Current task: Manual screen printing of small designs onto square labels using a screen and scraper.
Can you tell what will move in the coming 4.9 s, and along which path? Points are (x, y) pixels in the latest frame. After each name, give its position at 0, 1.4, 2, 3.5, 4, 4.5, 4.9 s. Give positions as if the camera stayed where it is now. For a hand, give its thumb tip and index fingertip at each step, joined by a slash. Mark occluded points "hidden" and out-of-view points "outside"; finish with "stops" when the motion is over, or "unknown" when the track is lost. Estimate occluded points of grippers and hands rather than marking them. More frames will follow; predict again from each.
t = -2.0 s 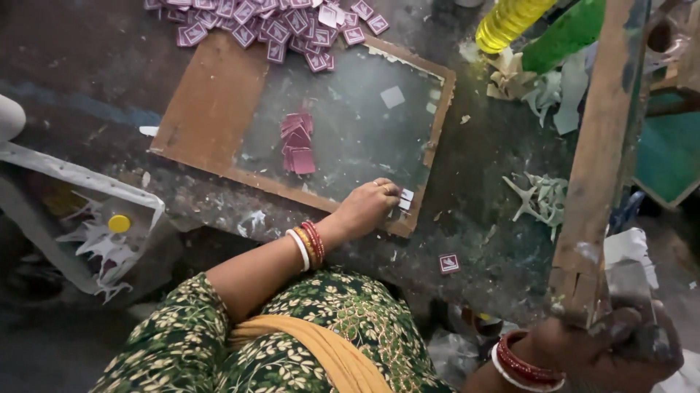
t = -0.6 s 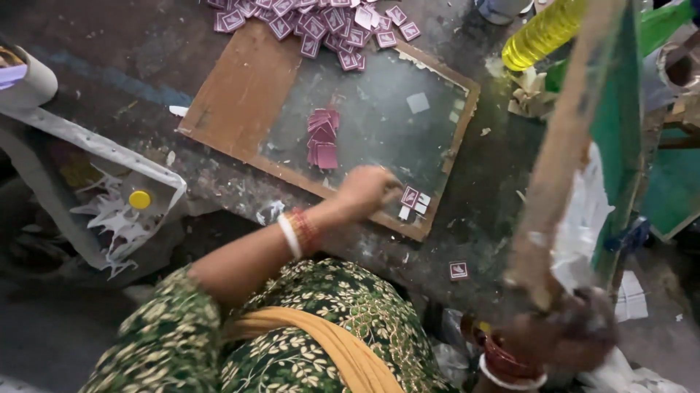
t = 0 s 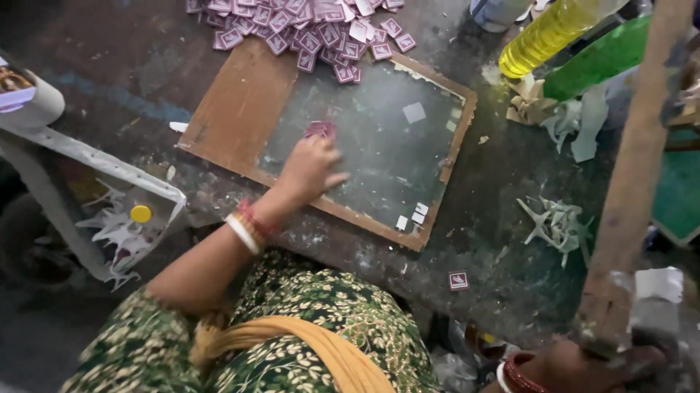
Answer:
wooden printing screen with green mesh: (640, 175) (527, 184) (513, 190) (504, 182) (504, 183) (586, 167) (605, 173)
small ink scraper: (656, 317) (459, 234) (436, 168) (480, 225) (412, 219) (581, 302) (624, 304)
square maroon label: (333, 163) (333, 163) (333, 163) (333, 163) (333, 163) (333, 163) (407, 90)
square maroon label: hidden (333, 157) (333, 157) (333, 157) (333, 157) (333, 157) (343, 167)
left hand: (343, 170)/(338, 155) (390, 231)/(386, 225) (369, 246)/(356, 227) (372, 244)/(356, 218) (370, 249)/(355, 223) (412, 203)/(410, 200) (388, 120)/(377, 115)
right hand: (610, 335)/(653, 358) (467, 254)/(464, 239) (436, 182)/(432, 168) (481, 234)/(472, 225) (416, 221)/(410, 208) (560, 299)/(574, 289) (618, 328)/(636, 326)

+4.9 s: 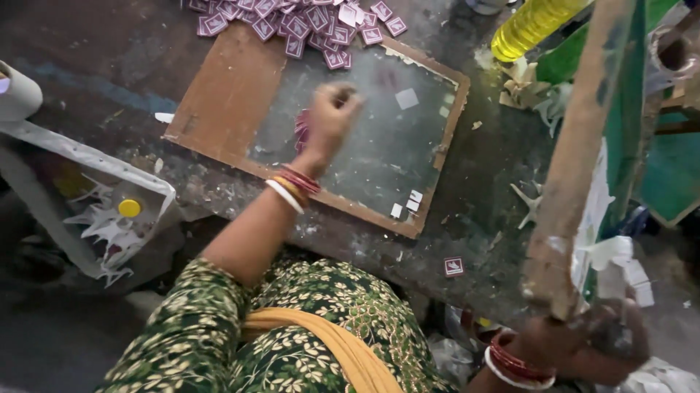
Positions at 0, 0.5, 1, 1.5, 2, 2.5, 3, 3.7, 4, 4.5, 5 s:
wooden printing screen with green mesh: (591, 153) (604, 159) (605, 164) (507, 164) (492, 174) (575, 145) (626, 154) (613, 161) (611, 165) (491, 181) (494, 183)
small ink scraper: (612, 286) (628, 287) (624, 293) (433, 231) (396, 209) (574, 286) (653, 301) (634, 293) (631, 296) (416, 211) (402, 233)
square maroon label: (324, 160) (337, 171) (405, 191) (404, 190) (404, 190) (404, 189) hidden hidden hidden hidden hidden
square maroon label: hidden hidden (308, 152) (308, 152) (308, 152) (308, 152) (348, 170) (399, 192) (403, 193) hidden hidden
left hand: (369, 109)/(358, 104) (345, 177)/(340, 177) (397, 203)/(406, 199) (381, 235)/(380, 233) (353, 240)/(341, 223) (399, 189)/(397, 181) (332, 137)/(324, 125) (391, 206)/(397, 199) (395, 208)/(403, 205) (362, 244)/(341, 225) (363, 250)/(347, 229)
right hand: (607, 311)/(625, 307) (629, 322)/(647, 317) (629, 313)/(643, 313) (441, 245)/(438, 225) (397, 224)/(389, 206) (539, 288)/(554, 279) (632, 327)/(662, 317) (631, 319)/(656, 311) (625, 319)/(646, 311) (416, 211)/(411, 195) (403, 249)/(401, 228)

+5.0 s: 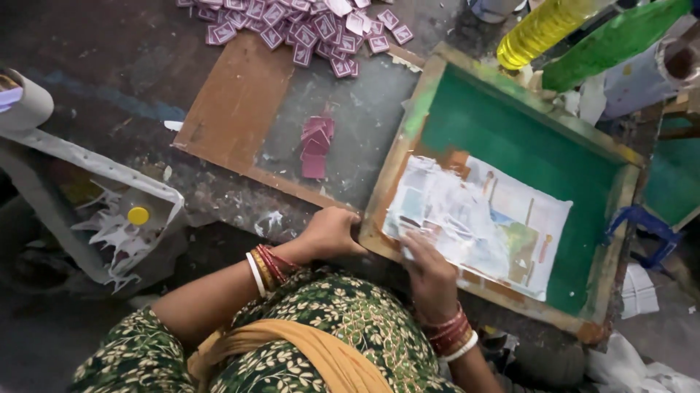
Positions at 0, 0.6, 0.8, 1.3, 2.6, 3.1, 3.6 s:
wooden printing screen with green mesh: (503, 191) (608, 161) (605, 170) (639, 189) (582, 240) (602, 256) (622, 271)
small ink scraper: (409, 240) (637, 295) (634, 309) (558, 294) (498, 275) (530, 285) (562, 295)
left hand: (370, 256)/(354, 235) (399, 160)/(395, 153) (330, 136)/(324, 124) (354, 193)/(354, 185) unknown
right hand: (411, 256)/(409, 235) (623, 332)/(644, 323) (627, 340)/(647, 336) (569, 315)/(587, 309) (467, 305)/(492, 289) unknown

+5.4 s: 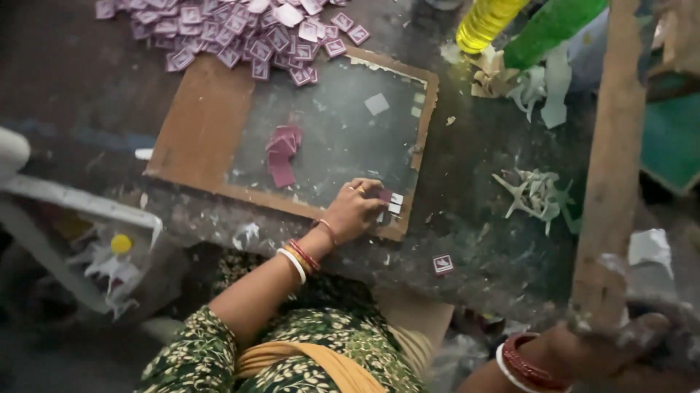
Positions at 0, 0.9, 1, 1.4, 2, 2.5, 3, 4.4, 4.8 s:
wooden printing screen with green mesh: hidden (495, 176) (492, 177) (491, 175) (592, 178) (635, 178) hidden (487, 182) (519, 172)
small ink scraper: hidden (447, 227) (442, 218) (393, 231) (623, 310) (666, 326) hidden (397, 209) (477, 270)
square maroon label: (384, 196) hidden hidden hidden (398, 210) hidden hidden hidden hidden
square maroon label: (282, 176) (282, 176) (282, 176) (282, 176) (282, 176) (337, 199) (379, 216) hidden (393, 217)
left hand: (381, 213)/(385, 207) (373, 262)/(348, 237) (368, 263)/(344, 239) (354, 262)/(340, 244) (390, 200)/(384, 200) (330, 190)/(319, 176) (368, 229)/(375, 223) (352, 269)/(336, 254) (386, 286)/(370, 271)

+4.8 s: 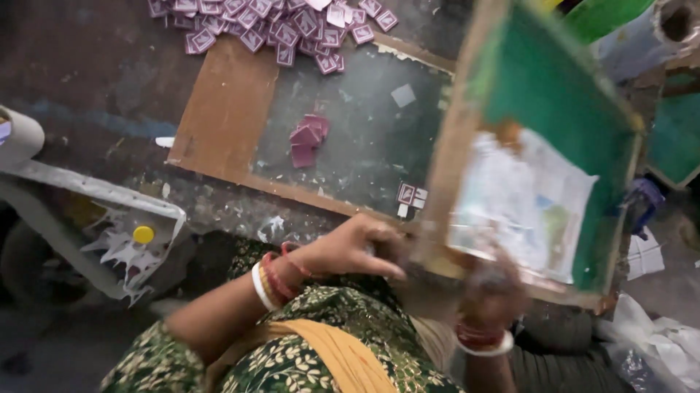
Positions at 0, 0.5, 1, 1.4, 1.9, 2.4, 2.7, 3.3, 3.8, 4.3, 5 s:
wooden printing screen with green mesh: (536, 153) (617, 165) (630, 163) (617, 168) (593, 151) (499, 166) (497, 165) (607, 150) (620, 150) (611, 158) (571, 143)
small ink scraper: (487, 249) (648, 286) (645, 292) (644, 296) (604, 274) (422, 167) (401, 224) (626, 285) (647, 284) (634, 285) (569, 270)
square maroon label: (406, 194) (387, 105) hidden hidden hidden hidden hidden hidden hidden hidden hidden
square maroon label: (303, 156) (303, 156) (324, 176) (406, 188) (407, 193) (407, 193) (407, 193) (407, 193) hidden hidden hidden
square maroon label: hidden hidden (305, 140) (305, 140) (305, 140) (305, 140) (305, 140) (305, 140) (326, 179) (388, 185) (405, 188)
left hand: (396, 260)/(381, 246) (375, 119)/(371, 121) (327, 184)/(328, 179) (398, 202)/(405, 196) (399, 227)/(408, 222) (366, 242)/(350, 227) (367, 246)/(351, 229) (404, 172)/(398, 169) (325, 189)/(322, 173) (383, 203)/(387, 194) (395, 223)/(403, 220)
right hand: (478, 260)/(487, 249) (638, 319)/(653, 321) (633, 319)/(665, 326) (651, 317)/(667, 312) (599, 287)/(611, 281) (419, 174)/(415, 163) (404, 240)/(395, 223) (624, 309)/(641, 305) (615, 306)/(649, 314) (640, 306)/(657, 302) (560, 265)/(572, 260)

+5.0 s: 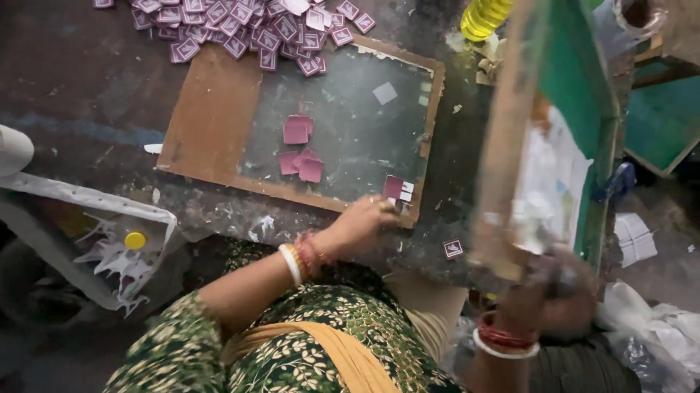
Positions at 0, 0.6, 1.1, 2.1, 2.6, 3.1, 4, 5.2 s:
wooden printing screen with green mesh: (552, 136) (483, 157) (554, 137) (596, 142) (595, 144) (489, 154) (555, 136) (605, 153)
small ink scraper: (558, 262) (393, 193) (561, 267) (625, 256) (623, 269) (415, 221) (573, 270) (636, 271)
square maroon label: hidden hidden hidden (358, 190) (399, 189) (397, 189) (395, 191) hidden
square maroon label: hidden hidden hidden hidden (313, 171) (313, 171) (313, 171) (399, 192)
left hand: (386, 224)/(395, 221) (354, 242)/(339, 227) (394, 206)/(394, 201) (357, 204)/(361, 196) (392, 206)/(400, 199) (374, 236)/(363, 233) (396, 194)/(397, 189) (392, 203)/(400, 197)
right hand: (549, 257)/(560, 252) (396, 200)/(388, 188) (526, 268)/(540, 258) (627, 295)/(646, 290) (635, 294)/(648, 289) (421, 219)/(418, 206) (554, 276)/(564, 267) (643, 302)/(658, 297)

